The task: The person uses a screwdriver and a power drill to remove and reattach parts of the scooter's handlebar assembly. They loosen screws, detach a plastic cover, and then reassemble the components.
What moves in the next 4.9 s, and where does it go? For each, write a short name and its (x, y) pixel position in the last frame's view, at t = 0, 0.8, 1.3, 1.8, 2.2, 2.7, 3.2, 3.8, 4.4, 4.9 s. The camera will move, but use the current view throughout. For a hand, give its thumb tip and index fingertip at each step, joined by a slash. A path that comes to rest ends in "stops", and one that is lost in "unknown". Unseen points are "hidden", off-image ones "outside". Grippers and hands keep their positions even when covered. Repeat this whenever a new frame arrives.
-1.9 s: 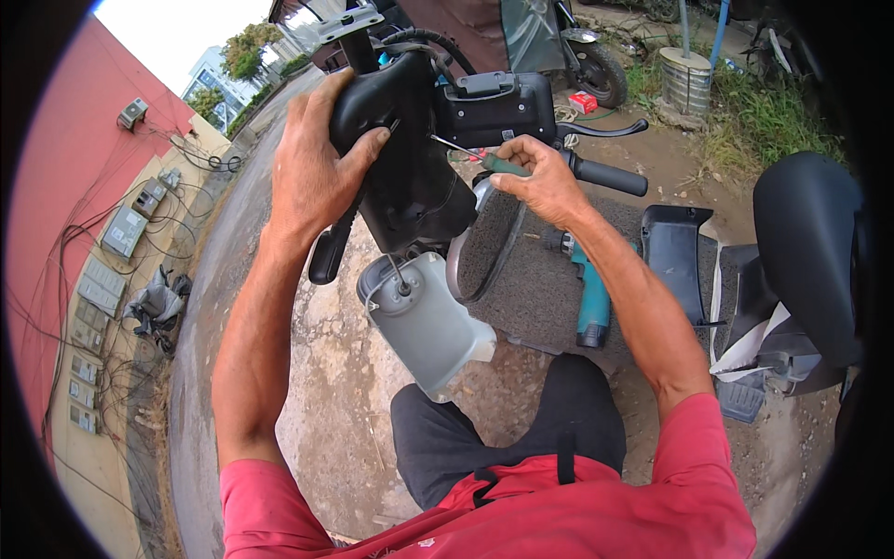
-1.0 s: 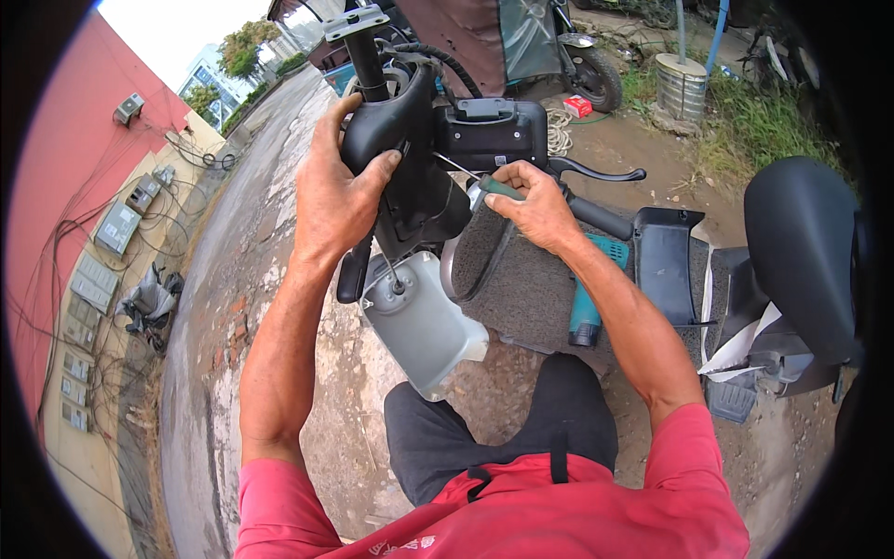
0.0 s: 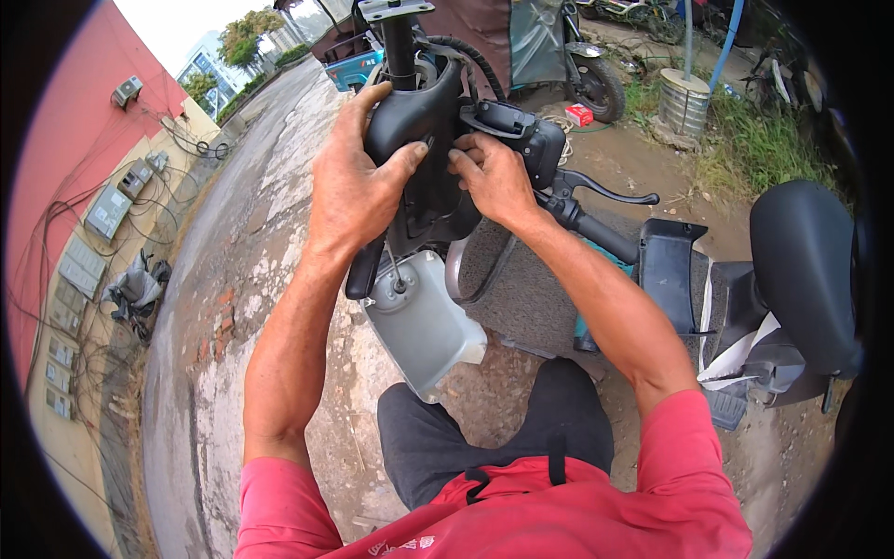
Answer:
green-handled screwdriver: (468, 168) (522, 175) (553, 181) (581, 200) (583, 230) (582, 342) (617, 378) (706, 335) (591, 371) (514, 342)
scooter steering column with black plastic housing: (419, 147) (438, 131) (448, 124) (459, 128) (441, 134) (434, 145) (444, 153) stops
left hand: (417, 151)/(384, 89) (444, 155)/(401, 105) (465, 132)/(415, 91) (445, 179)/(414, 134) (428, 202)/(416, 179) (422, 223)/(409, 190) (394, 307)/(398, 292) (449, 405)/(454, 403) (535, 399)/(537, 371) (508, 360)/(511, 340)
right hand: (453, 160)/(457, 150) (512, 138)/(517, 131) (523, 124)/(530, 120) (524, 136)/(530, 134) (540, 168)/(541, 169) (601, 245)/(585, 251) (596, 315)/(599, 320) (666, 285)/(672, 290) (608, 303)/(602, 299) (552, 293)/(563, 259)

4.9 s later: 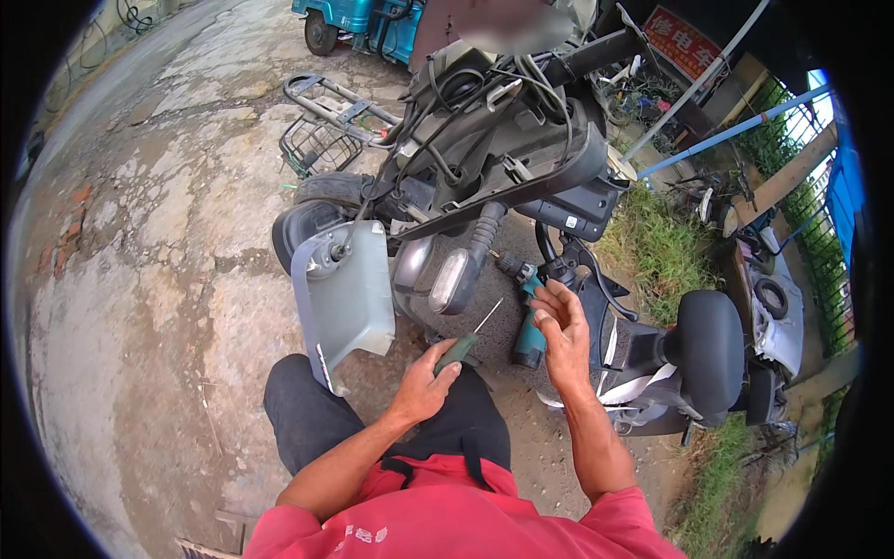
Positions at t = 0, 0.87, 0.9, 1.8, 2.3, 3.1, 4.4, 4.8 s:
green-handled screwdriver: (461, 347) (484, 284) stops
scooter steering column with black plastic housing: (510, 147) (511, 144) (511, 145) (521, 151) (524, 145) (503, 131) (488, 126) (495, 131)
left hand: (456, 364)/(454, 343) (486, 316)/(483, 278) (486, 317)/(481, 279) (479, 315)/(470, 282) (477, 316)/(465, 288) stops
right hand: (539, 314)/(547, 285) (574, 178)/(589, 134) (573, 177)/(588, 137) (620, 140)/(621, 151) (617, 134)/(607, 125) (574, 198)/(587, 155) (541, 53)/(537, 58) (593, 122)/(562, 133)

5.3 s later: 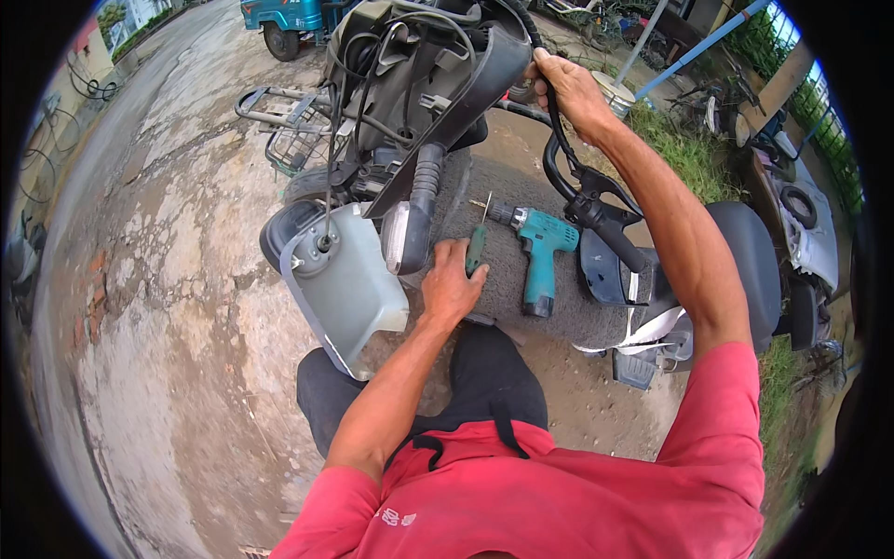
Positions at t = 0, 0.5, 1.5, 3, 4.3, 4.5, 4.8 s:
green-handled screwdriver: (476, 243) (461, 279) (368, 31) (372, 26) (391, 39) stops
scooter steering column with black plastic housing: (440, 77) (457, 84) (439, 87) (434, 82) (443, 85) stops
left hand: (483, 266)/(465, 241) (448, 300)/(448, 285) (325, 54)/(341, 50) (353, 35)/(337, 66) (382, 66)/(373, 78) (382, 71)/(369, 60) (385, 61)/(374, 50)
right hand: (537, 50)/(526, 77) (532, 54)/(521, 80) outside stops

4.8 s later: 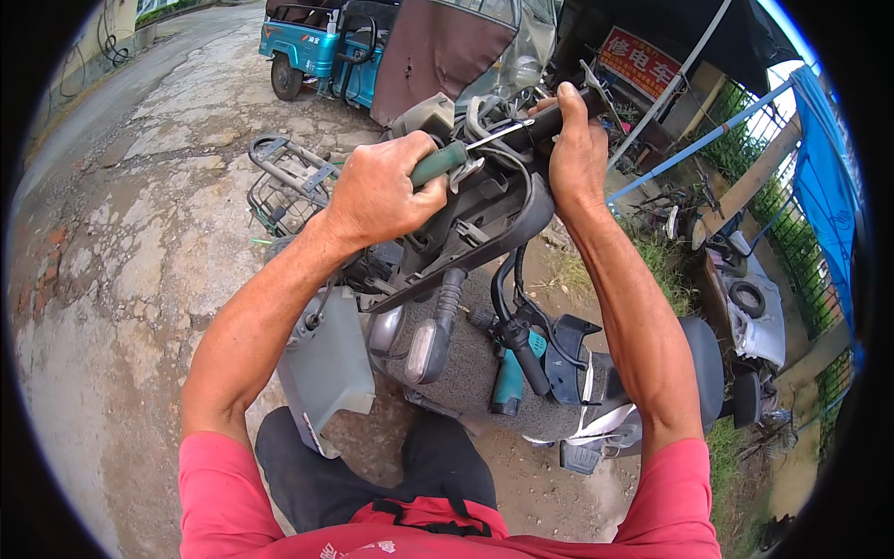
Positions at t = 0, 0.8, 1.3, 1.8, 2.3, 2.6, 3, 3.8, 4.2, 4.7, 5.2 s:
green-handled screwdriver: (448, 157) (442, 131) (453, 154) (453, 154) (507, 127) (529, 42) (539, 49) (536, 35) (505, 70) (446, 78) (487, 141)
left hand: (437, 176)/(429, 161) (442, 145)/(417, 130) (454, 157)/(438, 151) (462, 156)/(440, 155) (516, 109)/(498, 78) (563, 24)/outside (576, 20)/outside outside (536, 32)/(528, 28) (453, 34)/(428, 56) (487, 142)/(440, 134)

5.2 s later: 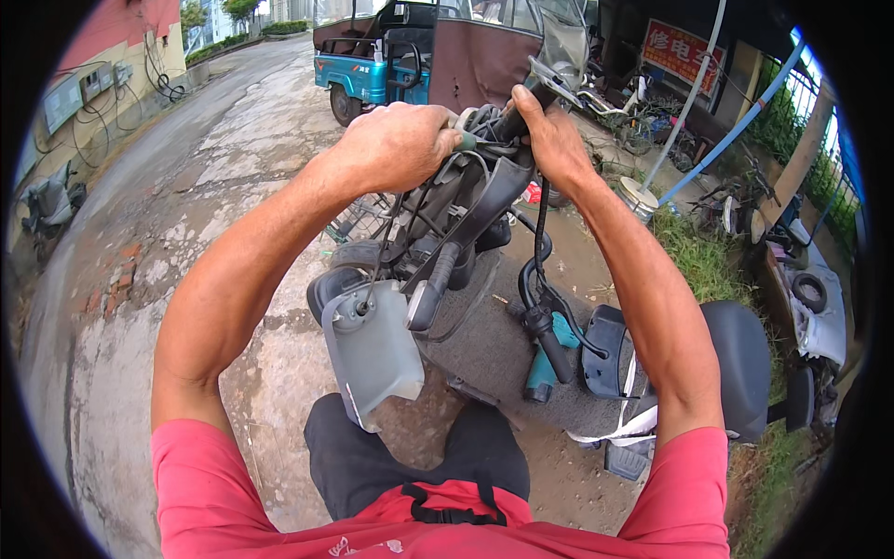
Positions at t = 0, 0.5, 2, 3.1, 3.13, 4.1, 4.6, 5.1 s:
green-handled screwdriver: (465, 140) hidden hidden (570, 128) (569, 128) (528, 113) (552, 159) (547, 151)
scooter steering column with black plastic housing: (475, 196) (471, 196) (497, 229) (465, 193) (466, 192) (478, 191) stops
left hand: (461, 140)/(430, 140) (477, 139)/(442, 156) (526, 139)/(529, 174) (470, 127)/(466, 116) (468, 125)/(465, 116) (471, 124)/(485, 115) (469, 125)/(476, 116) (472, 130)/(473, 121)
right hand: (516, 89)/(513, 115) (511, 90)/(510, 117) (540, 175)/(531, 144) (599, 135)/(583, 116) (597, 138)/(581, 119) (580, 121)/(567, 116) (568, 183)/(569, 168) (555, 169)/(556, 165)

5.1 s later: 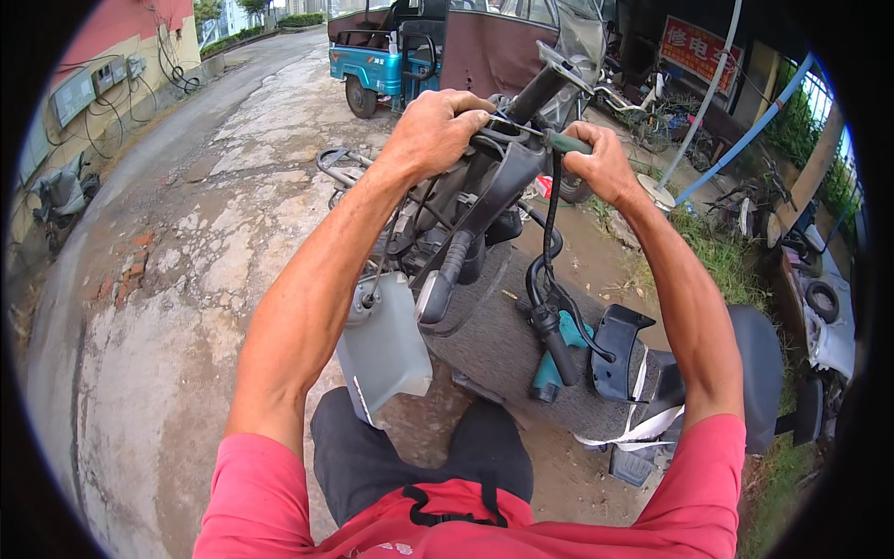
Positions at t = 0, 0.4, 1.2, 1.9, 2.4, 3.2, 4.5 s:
green-handled screwdriver: (560, 141) (552, 138) (533, 149) (532, 152) (514, 154) (507, 145) (451, 94)
scooter steering column with black plastic housing: (482, 184) (479, 184) (474, 181) (471, 185) (461, 199) (462, 224) (475, 174)
left hand: (480, 117)/(483, 108) (482, 119)/(481, 109) (485, 113)/(486, 105) (474, 111)/(479, 100) (475, 115)/(484, 104) (526, 139)/(481, 157) (455, 105)/(443, 90)
right hand: (568, 160)/(569, 156) (556, 155)/(551, 146) (526, 162)/(532, 154) (520, 152)/(516, 175) (527, 147)/(495, 179) (540, 149)/(479, 162) (542, 37)/(536, 63)

